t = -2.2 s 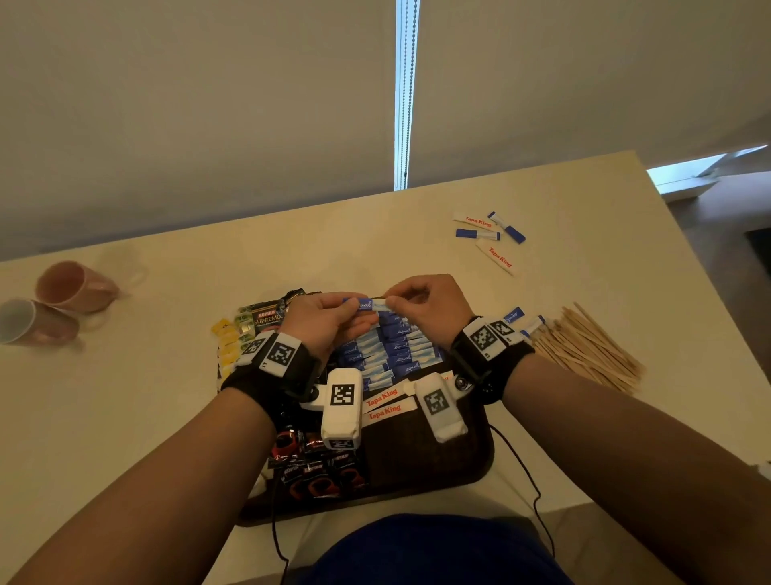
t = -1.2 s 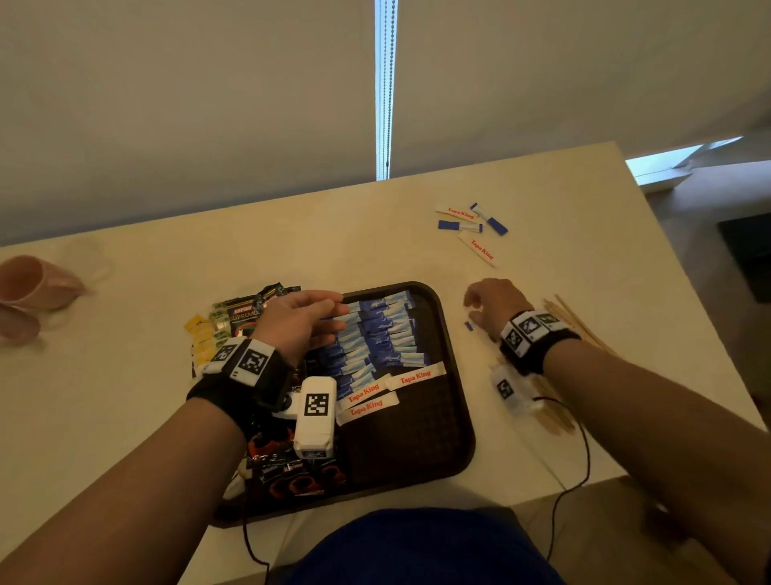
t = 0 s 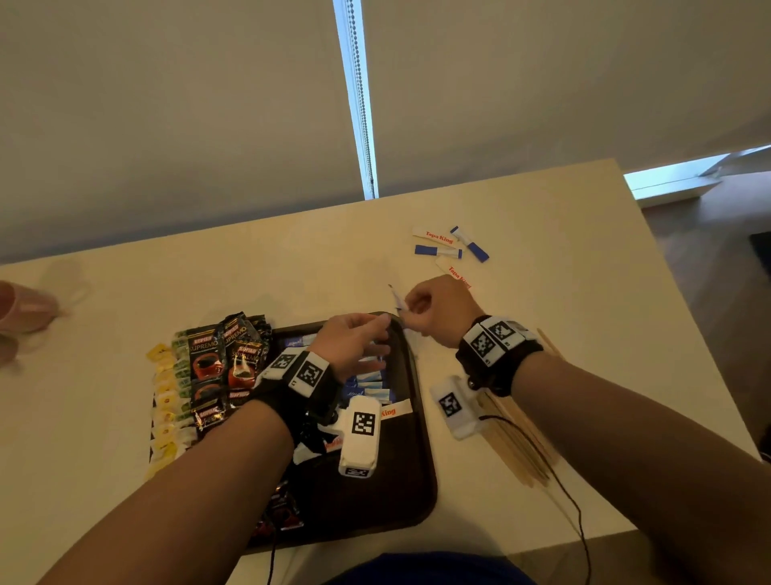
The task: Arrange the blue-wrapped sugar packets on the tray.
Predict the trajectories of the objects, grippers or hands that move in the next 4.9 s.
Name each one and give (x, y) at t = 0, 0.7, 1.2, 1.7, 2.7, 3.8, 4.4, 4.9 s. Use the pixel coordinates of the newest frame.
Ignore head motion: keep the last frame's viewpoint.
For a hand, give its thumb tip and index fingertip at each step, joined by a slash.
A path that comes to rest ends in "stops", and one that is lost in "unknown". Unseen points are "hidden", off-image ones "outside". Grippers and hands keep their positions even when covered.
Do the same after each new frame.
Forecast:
blue sugar packet: (399, 300) (349, 262) (351, 257) (317, 266) hidden hidden hidden hidden
blue sugar packet: (406, 339) (354, 328) hidden hidden hidden hidden hidden hidden
blue sugar packet: (437, 251) (437, 251) (437, 251) (409, 249) hidden hidden hidden hidden
blue sugar packet: (470, 244) (439, 234) (418, 227) (404, 242) (297, 319) (317, 303) (331, 346) (335, 351)
white Tapa King packet: (436, 238) (436, 238) hidden hidden hidden (293, 307) (281, 304) (278, 303)
white Tapa King packet: (455, 274) hidden hidden hidden (289, 377) (277, 363) (268, 365) (263, 365)
left hand: (387, 317)/(390, 324) (355, 300)/(364, 305) (358, 299)/(368, 303) (337, 301)/(343, 304) (298, 327)/(290, 350) (295, 333)/(285, 336) (281, 326)/(271, 334) (278, 326)/(267, 333)
right hand: (400, 313)/(404, 312) (462, 262)/(470, 252) (430, 238)/(436, 240) (419, 248)/(418, 246) (301, 341)/(306, 358) (324, 319)/(325, 321) (351, 354)/(344, 350) (345, 355)/(347, 358)

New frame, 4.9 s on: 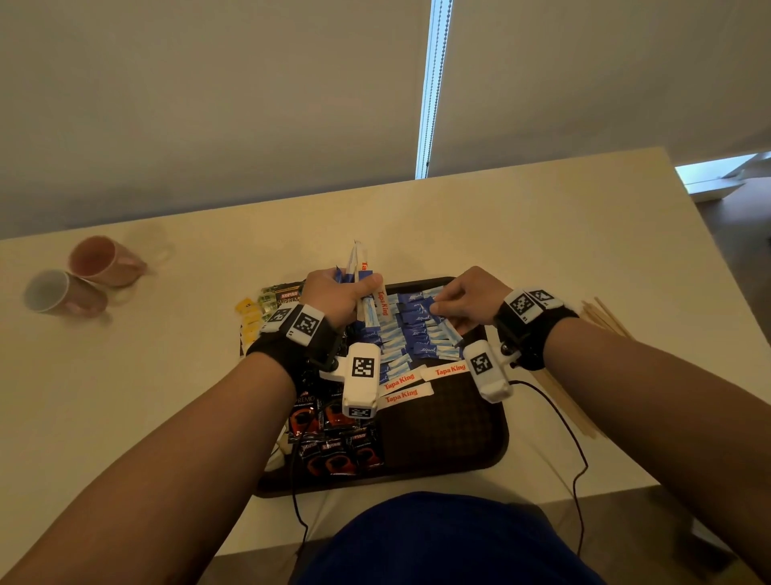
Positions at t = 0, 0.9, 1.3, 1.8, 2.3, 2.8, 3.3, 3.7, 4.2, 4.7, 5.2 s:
white Tapa King packet: (363, 262) (359, 263) (353, 257) (358, 261) (364, 260) (371, 262) (361, 282) (368, 283) (395, 305) (373, 318) (375, 303)
white Tapa King packet: (382, 299) (382, 295) (393, 295) (442, 376) stops
left hand: (378, 275)/(367, 281) (374, 275)/(365, 282) (369, 265)/(360, 285) (373, 270)/(363, 282) (379, 270)/(368, 283) (385, 268)/(378, 274) (361, 267)/(355, 274) (371, 270)/(363, 277) (402, 293)/(395, 297) (381, 304)/(369, 306) (374, 299)/(369, 291)
right hand: (430, 307)/(432, 310) (406, 289)/(405, 298) (387, 293)/(381, 300) (446, 379)/(445, 371) (414, 335)/(421, 339) (385, 297)/(384, 303) (421, 308)/(423, 307) (406, 280)/(407, 283) (385, 264)/(385, 266) (428, 265)/(430, 264) (433, 292)/(436, 298)

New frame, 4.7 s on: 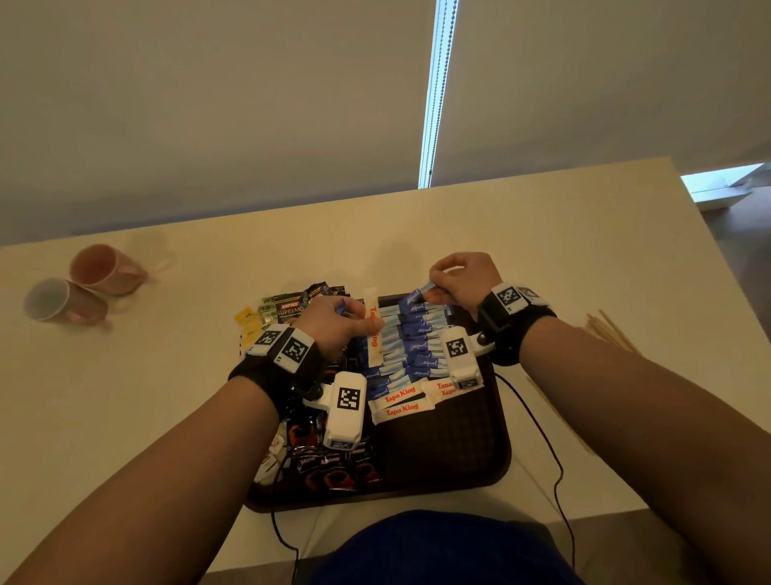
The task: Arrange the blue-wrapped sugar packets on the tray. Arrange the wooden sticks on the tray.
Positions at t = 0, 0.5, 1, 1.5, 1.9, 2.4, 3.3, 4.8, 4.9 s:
white Tapa King packet: (373, 332) (375, 316) (388, 299) (415, 277) (425, 275) (429, 274) (426, 317) (401, 393) (410, 393)
left hand: (382, 318)/(369, 319) (375, 313)/(370, 304) (379, 281)/(376, 289) (373, 280)/(382, 274) (375, 292)/(379, 286) (379, 298)/(377, 298) (354, 294)/(359, 289) (352, 310)/(357, 306) (351, 310)/(357, 306)
right hand: (430, 277)/(432, 277) (436, 304)/(438, 310) (389, 297)/(386, 301) (400, 284)/(399, 300) (400, 299)/(401, 293) (407, 279)/(412, 301) (435, 317)/(425, 317) (407, 397)/(402, 378) (410, 395)/(407, 375)

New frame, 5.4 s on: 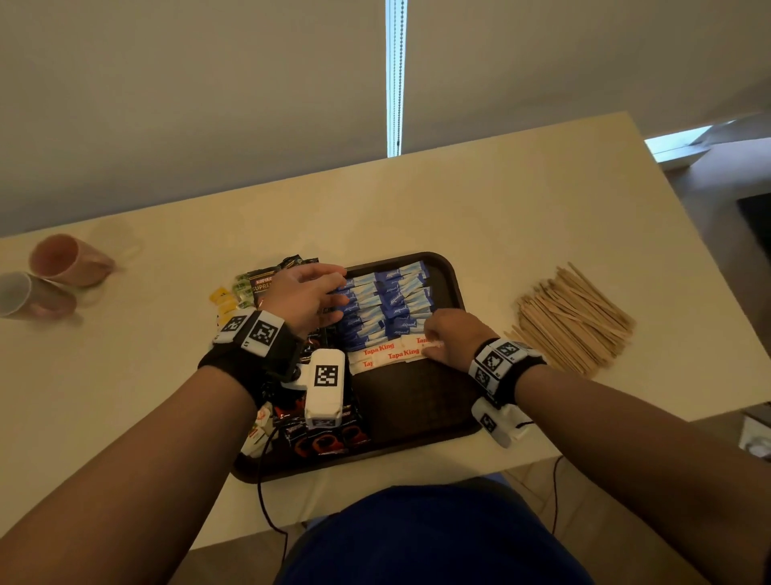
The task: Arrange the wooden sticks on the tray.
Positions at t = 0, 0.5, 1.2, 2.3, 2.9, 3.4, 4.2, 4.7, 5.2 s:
bundle of wooden sticks: (563, 326) (566, 312) (567, 294) (412, 250) (401, 245) (404, 235) (411, 262) (407, 363) (404, 391)
left hand: (340, 276)/(344, 272) (450, 276)/(455, 274) (493, 282)/(503, 280) (427, 241)/(424, 248) (398, 233)/(408, 235) (406, 212)/(404, 217) (419, 243)/(411, 244) (326, 232)/(330, 245) (360, 281)/(364, 283)
right hand: (423, 347)/(428, 337) (530, 339)/(575, 297) (553, 323)/(568, 296) (402, 292)/(397, 263) (402, 284)/(418, 240) (439, 228)/(415, 254) (417, 308)/(418, 298) (423, 390)/(418, 361) (430, 406)/(412, 367)

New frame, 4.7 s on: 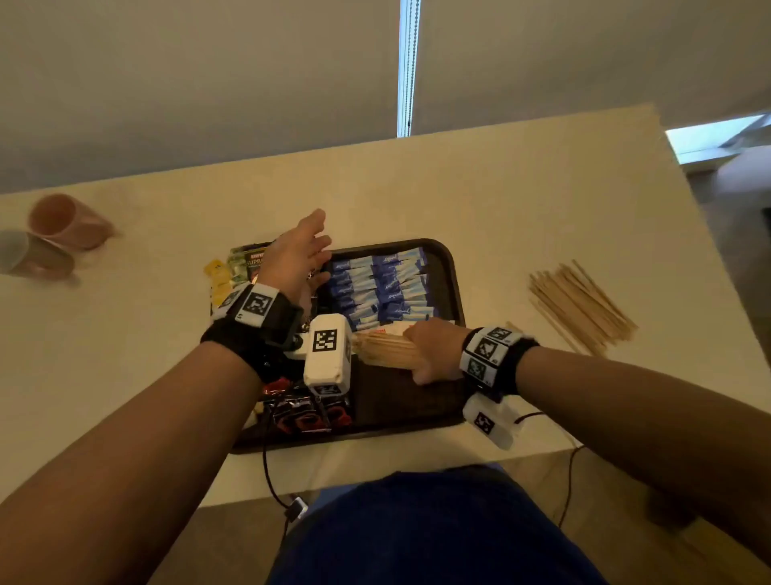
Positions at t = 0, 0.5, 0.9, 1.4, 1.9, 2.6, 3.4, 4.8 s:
bundle of wooden sticks: (395, 350) (394, 374) (396, 385) (397, 388) (398, 393) (410, 388) stops
bundle of wooden sticks: (582, 306) (582, 306) (582, 306) (582, 306) (582, 306) (564, 295) (515, 325) (388, 375)
left hand: (319, 210)/(325, 223) (352, 263)/(357, 265) (352, 260)/(356, 261) (349, 259)/(354, 258) (354, 259)/(358, 258) (425, 276)/(427, 276) (430, 283)/(432, 284) (338, 269)/(344, 269)
right hand: (409, 378)/(408, 348) (416, 394)/(402, 354) (409, 399)/(395, 362) (405, 396)/(390, 362) (402, 400)/(377, 365) (528, 319)/(604, 278) (531, 349)/(536, 333) (392, 373)/(381, 344)

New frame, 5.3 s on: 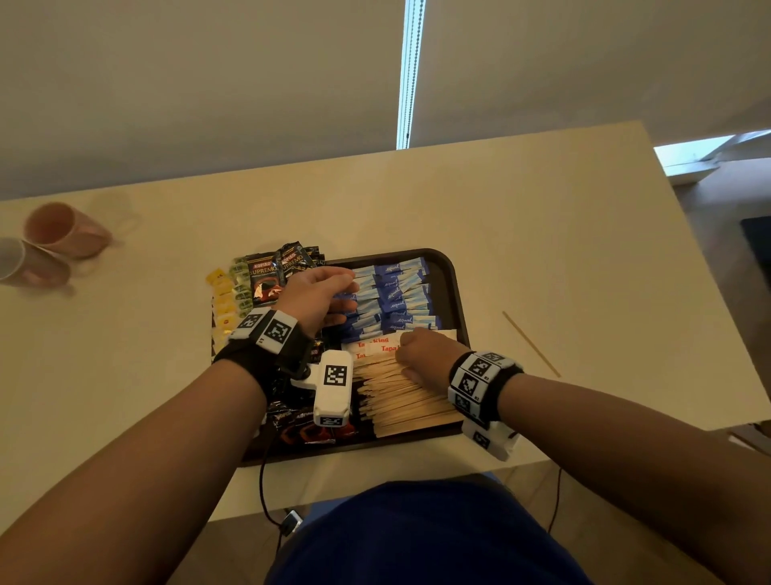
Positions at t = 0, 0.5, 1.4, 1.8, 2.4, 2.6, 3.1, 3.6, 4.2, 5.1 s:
single wooden stick: (531, 343) (513, 327) (385, 367) hidden hidden hidden hidden hidden hidden hidden
dark brown tray: (341, 355) (341, 355) (341, 355) (341, 355) (320, 344) (307, 325) (304, 291) (314, 300) stops
pink mug: (65, 230) (65, 230) (65, 230) (65, 230) (65, 230) (65, 230) (65, 230) (65, 230) (58, 229) (110, 236)
pale grey mug: (27, 264) (27, 264) (27, 264) (27, 264) (27, 264) (27, 264) (27, 264) (27, 264) (25, 263) (69, 275)
left hand: (348, 275)/(354, 273) (366, 283)/(372, 281) (304, 303)/(311, 300) (207, 339)/(212, 340) (170, 348)/(198, 374) (157, 323)/(187, 350) (162, 288)/(183, 316) (90, 320)/(93, 322) (43, 259)/(52, 275) (90, 283)/(80, 291)
right hand: (400, 367)/(399, 359) (518, 333)/(528, 338) (402, 385)/(405, 377) (451, 341)/(460, 326) (426, 321)/(438, 318) (411, 307)/(423, 307) (403, 278)/(416, 280) (202, 237)/(210, 244) (90, 230)/(108, 220) (135, 241)/(150, 239)

